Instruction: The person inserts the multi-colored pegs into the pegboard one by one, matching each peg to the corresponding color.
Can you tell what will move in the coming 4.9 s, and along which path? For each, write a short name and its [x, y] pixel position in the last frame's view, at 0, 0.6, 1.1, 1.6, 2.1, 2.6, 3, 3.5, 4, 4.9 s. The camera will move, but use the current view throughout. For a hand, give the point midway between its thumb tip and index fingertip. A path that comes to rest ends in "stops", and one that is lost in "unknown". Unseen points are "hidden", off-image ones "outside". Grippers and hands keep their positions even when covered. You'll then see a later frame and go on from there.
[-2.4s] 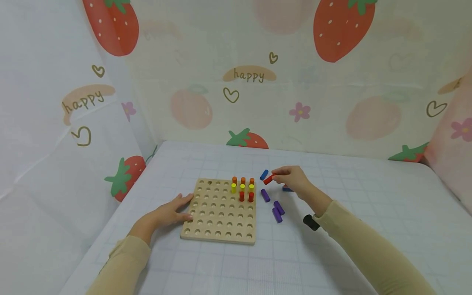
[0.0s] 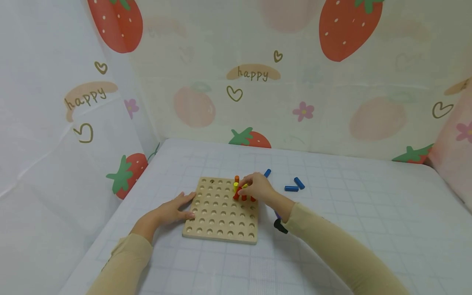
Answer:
right hand: [235, 187] [234, 187] [235, 186] [238, 184] [264, 176] [283, 179] [288, 184] [289, 185] [289, 185] [288, 181]

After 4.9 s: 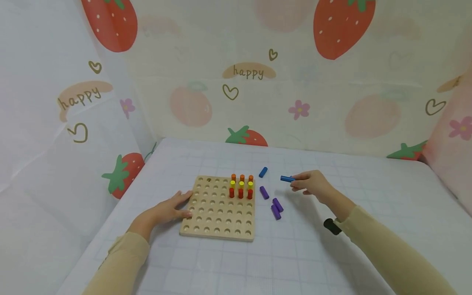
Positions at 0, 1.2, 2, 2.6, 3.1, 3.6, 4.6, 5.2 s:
blue peg: [287, 179] [262, 195] [253, 201] stops
right hand: [284, 179] [261, 189] [251, 195] [247, 196] [260, 189] [282, 179] [290, 180] [290, 182]

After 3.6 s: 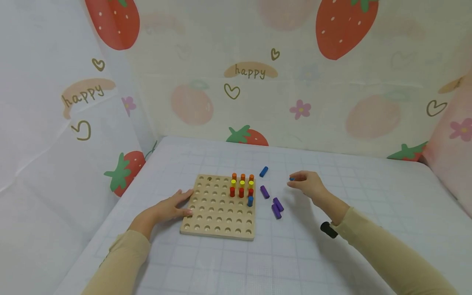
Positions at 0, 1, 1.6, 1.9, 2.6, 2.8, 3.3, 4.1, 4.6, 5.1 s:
blue peg: [293, 179] [294, 180] [294, 180] [295, 180] [292, 182] [290, 186] [289, 190] [279, 189] [270, 187] [261, 191]
right hand: [282, 178] [290, 180] [291, 182] [291, 182] [289, 181] [288, 183] [286, 187] [277, 182] [267, 181] [260, 182]

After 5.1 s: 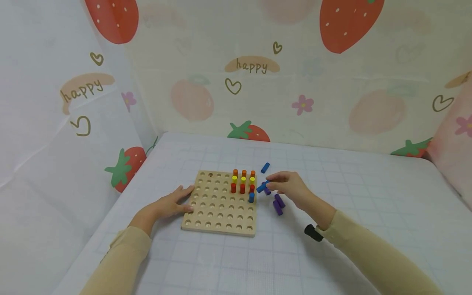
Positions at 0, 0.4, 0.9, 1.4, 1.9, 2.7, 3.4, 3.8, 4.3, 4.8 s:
blue peg: [262, 188] [253, 189] [247, 193] [244, 197] stops
right hand: [262, 179] [252, 182] [245, 185] [242, 188] [240, 189] [237, 189] [261, 166] [265, 163] [262, 165] [261, 167]

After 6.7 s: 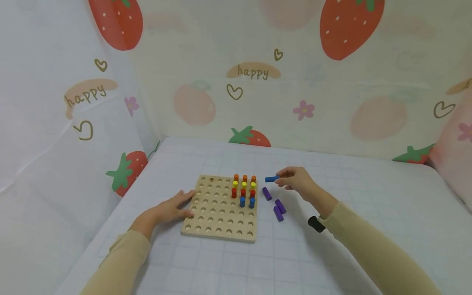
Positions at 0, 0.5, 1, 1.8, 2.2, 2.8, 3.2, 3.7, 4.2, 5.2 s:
blue peg: [271, 179] [263, 183] [253, 188] [242, 192] [236, 197] [235, 200] stops
right hand: [270, 176] [263, 179] [253, 180] [241, 185] [236, 188] [231, 193] [230, 195] [234, 193] [247, 188] [273, 200]

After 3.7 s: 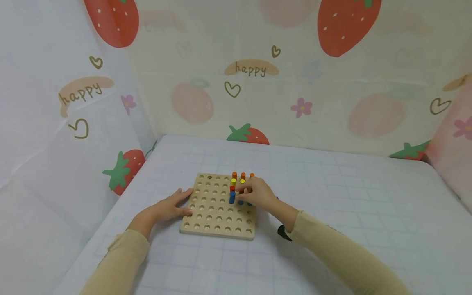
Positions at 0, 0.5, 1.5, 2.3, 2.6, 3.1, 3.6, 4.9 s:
purple peg: [278, 203] [278, 203] [278, 203] [278, 202] [280, 198] [275, 195] [263, 198] [252, 208]
purple peg: [277, 212] [277, 212] [277, 212] [277, 212] [277, 211] [270, 213] [263, 215] [263, 215]
right hand: [232, 191] [246, 186] [271, 197] [271, 199] [272, 196] [267, 189] [260, 189] [249, 200]

